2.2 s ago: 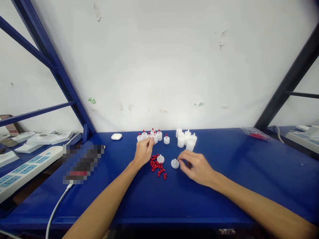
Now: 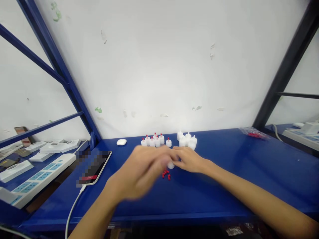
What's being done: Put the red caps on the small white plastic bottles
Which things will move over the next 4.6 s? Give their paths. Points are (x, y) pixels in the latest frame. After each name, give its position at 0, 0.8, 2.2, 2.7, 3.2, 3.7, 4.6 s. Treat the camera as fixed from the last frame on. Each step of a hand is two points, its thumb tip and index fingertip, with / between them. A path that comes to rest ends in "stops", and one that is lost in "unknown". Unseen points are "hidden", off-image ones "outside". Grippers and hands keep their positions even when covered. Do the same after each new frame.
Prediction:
white nozzle lid: (169, 158) (168, 151) (151, 151) hidden hidden hidden hidden
small white plastic bottle: (182, 143) (182, 143) (162, 144) (153, 149) (155, 152) (155, 150) (148, 148)
left hand: (156, 158)/(160, 163) (168, 156)/(170, 144) (150, 150)/(155, 150) (151, 145)/(158, 150) (151, 147)/(157, 148) (158, 151)/(161, 146) (154, 149)/(152, 143)
right hand: (173, 159)/(170, 159) (170, 156)/(168, 141) (163, 151)/(161, 140) (155, 158)/(150, 146) (157, 160)/(149, 154) (159, 159)/(152, 149) (163, 158)/(159, 157)

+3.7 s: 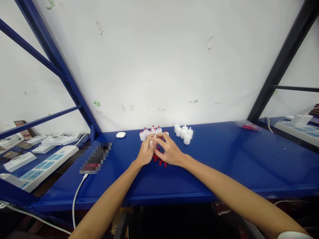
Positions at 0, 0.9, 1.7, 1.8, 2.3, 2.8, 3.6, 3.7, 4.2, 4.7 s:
small white plastic bottle: (153, 141) (146, 139) (137, 140) (137, 141) (142, 147) (146, 145) (152, 144) (152, 144) (148, 145) (146, 144)
small red cap: hidden hidden (164, 143) (163, 142) (164, 143) (164, 142) (157, 142) (157, 142) (154, 144) hidden
left hand: (155, 141)/(158, 137) (152, 140)/(150, 135) (136, 133)/(140, 136) (137, 134)/(140, 137) (140, 141)/(144, 141) (145, 141)/(149, 141) (153, 144)/(157, 145) (154, 145)/(156, 147) (155, 143)/(151, 150) (152, 141)/(149, 149)
right hand: (156, 149)/(150, 139) (161, 149)/(157, 148) (163, 146)/(162, 146) (163, 146)/(161, 146) (163, 146)/(162, 146) (163, 146)/(162, 146) (158, 142)/(158, 141) (158, 144)/(157, 143) (159, 147)/(154, 145) (159, 150)/(149, 146)

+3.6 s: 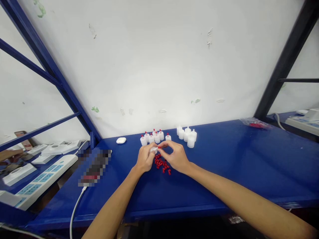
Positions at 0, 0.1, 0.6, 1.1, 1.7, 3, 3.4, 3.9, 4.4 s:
small white plastic bottle: (153, 151) (153, 151) (149, 152) (147, 151) (144, 143) hidden hidden (144, 148) (146, 147)
left hand: (155, 150)/(159, 150) (155, 152)/(158, 153) (157, 149)/(153, 156) (153, 147)/(150, 155) (148, 143)/(149, 153) (143, 141)/(147, 152) (145, 142)/(148, 153) (142, 146)/(147, 150) (144, 145)/(147, 151)
right hand: (160, 148)/(160, 148) (159, 150)/(159, 149) (161, 154)/(155, 151) (161, 157)/(150, 153) (162, 150)/(156, 137) (166, 141)/(163, 133) (166, 142)/(163, 135) (167, 142)/(164, 138) (164, 149)/(162, 149)

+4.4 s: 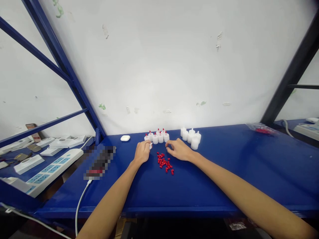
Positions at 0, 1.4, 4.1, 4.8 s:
small white plastic bottle: (150, 145) (156, 151) (152, 144) (148, 140)
left hand: (149, 143)/(151, 150) (163, 148)/(159, 152) (150, 138)/(153, 147) (150, 141)/(151, 147)
right hand: (168, 148)/(166, 148) (163, 151)/(158, 147) (171, 151)/(162, 148) (168, 148)/(161, 143)

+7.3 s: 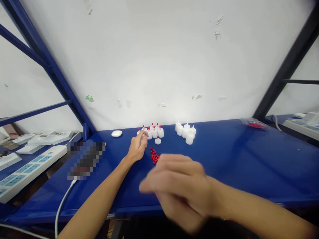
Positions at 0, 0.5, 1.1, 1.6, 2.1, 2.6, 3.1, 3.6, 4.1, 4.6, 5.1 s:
white nozzle lid: hidden hidden hidden hidden (145, 151) (145, 148) (144, 147) (143, 146) (142, 146) (143, 137) (144, 136)
small white plastic bottle: (144, 137) (147, 141) (156, 139) stops
small red cap: hidden (149, 136) (156, 135) stops
small red cap: hidden hidden hidden hidden (154, 139) (155, 139) (151, 144) (148, 144) (146, 145) hidden hidden
left hand: (147, 137)/(148, 138) (147, 136)/(152, 135) (149, 149)/(152, 149) (154, 140)/(154, 139) (154, 138)/(154, 140) (146, 138)/(150, 135) (151, 140)/(155, 139) (154, 145)/(156, 140) (142, 139)/(140, 131) (144, 134)/(145, 131) (151, 137)/(149, 136)
right hand: (173, 238)/(158, 217) (155, 143)/(146, 140) (161, 143)/(153, 138) (159, 144)/(153, 137) (155, 141)/(153, 140) (156, 143)/(155, 141) (152, 148)/(146, 147) (152, 149)/(147, 147) (153, 151)/(144, 147) (156, 147)/(145, 138) (161, 143)/(153, 136)

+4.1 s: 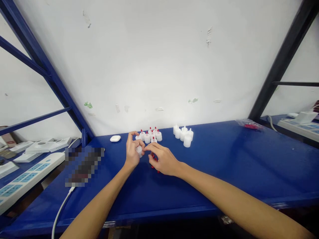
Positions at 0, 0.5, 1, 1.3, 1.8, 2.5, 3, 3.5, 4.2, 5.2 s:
white nozzle lid: (140, 151) (141, 142) (142, 141) (141, 141) (143, 146) (141, 144) (143, 142) (143, 145) (143, 149) hidden
small white plastic bottle: (187, 141) (187, 141) (187, 141) (187, 141) (187, 141) (187, 140) (186, 139) (180, 146) (151, 138) (147, 146)
left hand: (140, 143)/(138, 136) (142, 139)/(143, 136) (149, 141)/(147, 141) (148, 141)/(145, 139) (142, 140)/(142, 137) (143, 139)/(144, 144) (151, 142)/(151, 142) (150, 143)/(151, 146) (143, 140)/(150, 138) (145, 140)/(151, 142)
right hand: (151, 156)/(142, 152) (154, 151)/(143, 143) (159, 147)/(151, 140) (153, 151)/(149, 147) (145, 151)/(146, 151) (165, 142)/(163, 137) (189, 149)/(185, 142) (181, 152)/(177, 143) (147, 145)/(148, 133) (149, 150)/(144, 144)

